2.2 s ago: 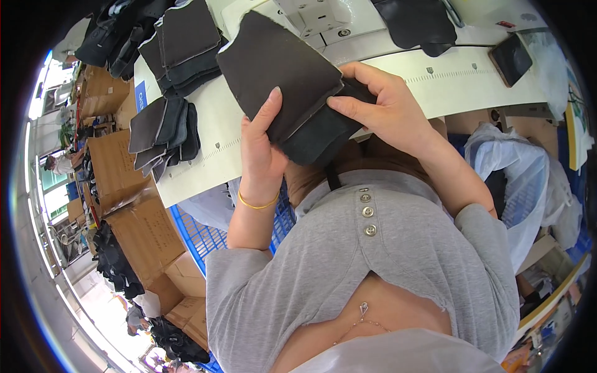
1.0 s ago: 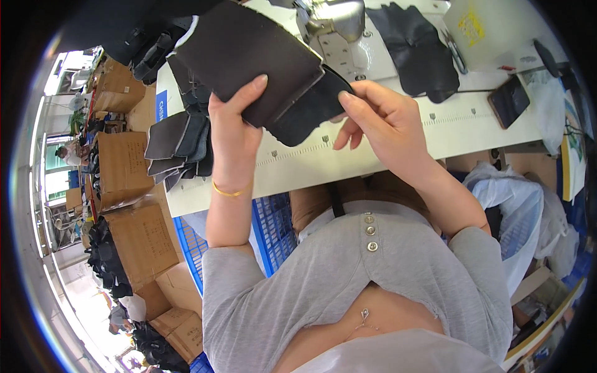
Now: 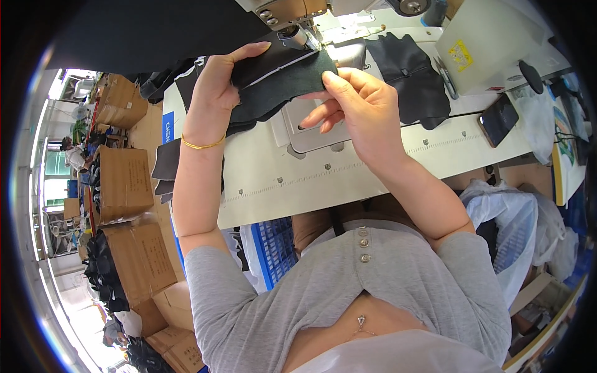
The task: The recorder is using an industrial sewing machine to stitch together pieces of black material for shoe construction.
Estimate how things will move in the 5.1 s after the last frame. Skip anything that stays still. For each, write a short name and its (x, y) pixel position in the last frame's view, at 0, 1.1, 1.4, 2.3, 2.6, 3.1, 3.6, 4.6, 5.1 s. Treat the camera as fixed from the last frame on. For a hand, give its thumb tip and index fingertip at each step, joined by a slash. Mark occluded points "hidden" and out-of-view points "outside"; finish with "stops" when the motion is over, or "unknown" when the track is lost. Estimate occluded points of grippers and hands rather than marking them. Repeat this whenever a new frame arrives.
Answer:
brown and black boot panel with lining: (275, 73) (283, 68) (300, 69) (282, 59) (279, 62) (279, 59) (283, 55) (311, 50) (312, 55)
left hand: (257, 43)/(262, 44) (259, 52)/(259, 48) (310, 90)/(305, 67) (311, 90)/(317, 74) (309, 96)/(319, 76) (299, 91)/(312, 73) (294, 84)/(310, 67) (296, 76)/(308, 54) (298, 78)/(309, 55)
right hand: (328, 74)/(312, 87) (321, 76)/(309, 88) (330, 85)/(312, 85) (321, 88)/(307, 82) (321, 89)/(312, 98) (317, 88)/(302, 90) (314, 82)/(297, 85) (310, 83)/(296, 82) (305, 97)/(300, 96)

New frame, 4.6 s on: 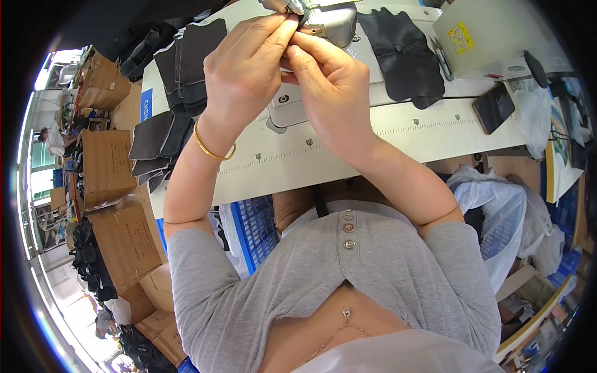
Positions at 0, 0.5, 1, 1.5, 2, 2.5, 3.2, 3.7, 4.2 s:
brown and black boot panel with lining: (297, 15) (297, 21) (299, 23) (297, 30) (298, 30) (299, 45) (307, 50) (292, 35) (291, 35)
left hand: (278, 43)/(293, 19) (280, 45)/(293, 20) (278, 39)/(296, 19) (271, 39)/(297, 20) (273, 38)/(296, 20) (286, 38)/(302, 24) (286, 72)/(300, 38) (300, 91)/(313, 57) (302, 94)/(316, 59)
right hand: (293, 50)/(278, 49) (286, 65)/(282, 65) (267, 60)/(274, 66) (267, 65)/(271, 75) (268, 67)/(269, 75) (292, 70)/(296, 86) (305, 66)/(311, 84) (326, 76)/(306, 77) (328, 76)/(314, 85)

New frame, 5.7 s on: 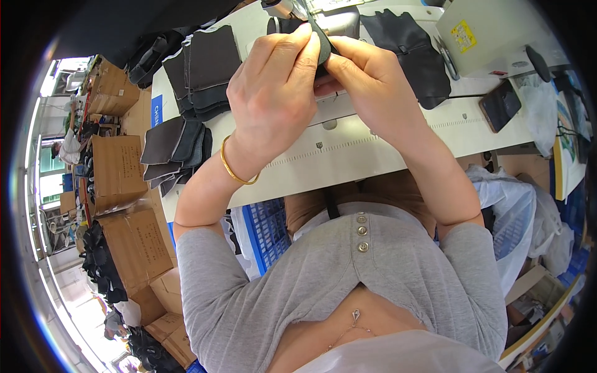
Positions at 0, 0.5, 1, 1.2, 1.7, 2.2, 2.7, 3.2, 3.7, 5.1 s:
brown and black boot panel with lining: (312, 35) (301, 27) (296, 31) (296, 30) (295, 27) (293, 24) (294, 20) (302, 20) (302, 20) (188, 72)
left hand: (302, 66)/(315, 38) (308, 68)/(317, 45) (308, 78)/(320, 48) (308, 79)/(320, 48) (295, 75)/(311, 43) (289, 67)/(305, 37) (290, 63)/(303, 31) (294, 62)/(303, 26) (295, 44)/(306, 21) (261, 58)/(292, 26)
right hand: (331, 57)/(310, 62) (327, 62)/(312, 72) (326, 70)/(318, 79) (326, 70)/(320, 80) (312, 74)/(297, 69) (306, 73)/(291, 66) (299, 73)/(295, 73) (300, 68)/(297, 75) (300, 61)/(292, 67) (268, 54)/(254, 63)

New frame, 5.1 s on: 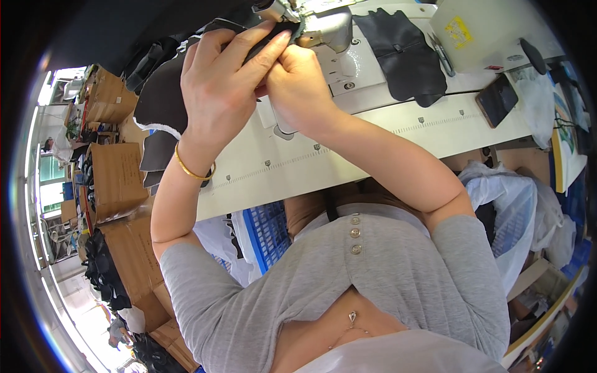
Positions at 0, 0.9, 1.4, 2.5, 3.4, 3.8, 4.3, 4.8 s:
brown and black boot panel with lining: (182, 84) (178, 88) (185, 105) (218, 113) (210, 109) (212, 107) (218, 121) (303, 147)
left hand: (254, 67)/(284, 34) (259, 68)/(286, 35) (274, 75)/(294, 38) (307, 105)/(314, 64) (306, 72)/(309, 51) (305, 67)/(310, 45) (291, 59)/(292, 40) (273, 156)/(271, 113)
right hand: (261, 62)/(248, 73) (258, 60)/(245, 70) (276, 63)/(267, 88) (306, 81)/(301, 96) (305, 57)/(295, 69) (307, 55)/(297, 72) (316, 62)/(299, 68) (323, 109)/(322, 103)

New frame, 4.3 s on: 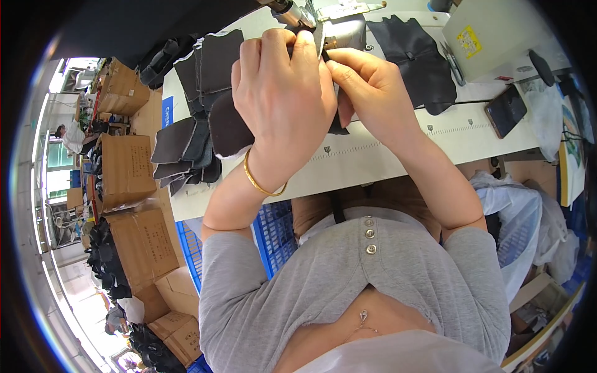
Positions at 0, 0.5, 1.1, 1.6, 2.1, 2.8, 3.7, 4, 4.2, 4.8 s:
brown and black boot panel with lining: (233, 117) (315, 147) (327, 157) (333, 159) (337, 163) (332, 165) (172, 145) stops
brown and black boot panel: (219, 63) (219, 63) (219, 63) (219, 63) (219, 63) (219, 63) (241, 64) (237, 59) (240, 52) (291, 103)
black leather lining piece: (420, 61) (420, 61) (420, 61) (420, 61) (420, 61) (420, 61) (418, 64) (409, 61) (415, 65) (361, 163)
left hand: (307, 61)/(308, 42) (285, 154)/(284, 113) (291, 158)/(299, 129) (314, 152)/(312, 136) (319, 150)/(319, 135) (315, 151)/(315, 135) (217, 63)/(208, 67) (237, 74)/(208, 69) (238, 71)/(215, 65) (313, 141)/(310, 108)
right hand: (331, 65)/(314, 70) (336, 111)/(335, 105) (342, 124)/(344, 120) (348, 135)/(350, 128) (352, 137)/(356, 116) (352, 144)/(341, 122) (412, 52)/(436, 36) (411, 50)/(417, 34) (429, 47)/(434, 43) (349, 113)/(345, 103)

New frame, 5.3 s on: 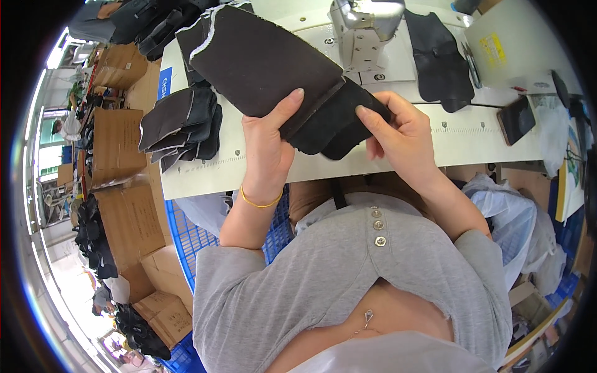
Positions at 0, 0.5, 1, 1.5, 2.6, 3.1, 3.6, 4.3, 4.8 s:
brown and black boot panel: (285, 84) (286, 79) (281, 74) (285, 66) (294, 23) (299, 21) (317, 27) (305, 8) (300, 7)
black leather lining piece: (347, 142) (373, 96) (372, 88) (372, 81) hidden hidden hidden hidden hidden
left hand: (295, 91)/(283, 70) (302, 96)/(289, 73) (283, 79)/(271, 59) (281, 67)/(271, 47) outside outside (340, 47)/(335, 11) (332, 50)/(346, 27) (327, 53)/(341, 29)
right hand: (361, 113)/(358, 114) (367, 112)/(354, 102) (361, 114)/(353, 107) (374, 100)/(362, 93) (366, 29)/(348, 40) (359, 26)/(338, 33) (360, 39)/(334, 36) (353, 41)/(333, 38) (346, 45)/(328, 52)

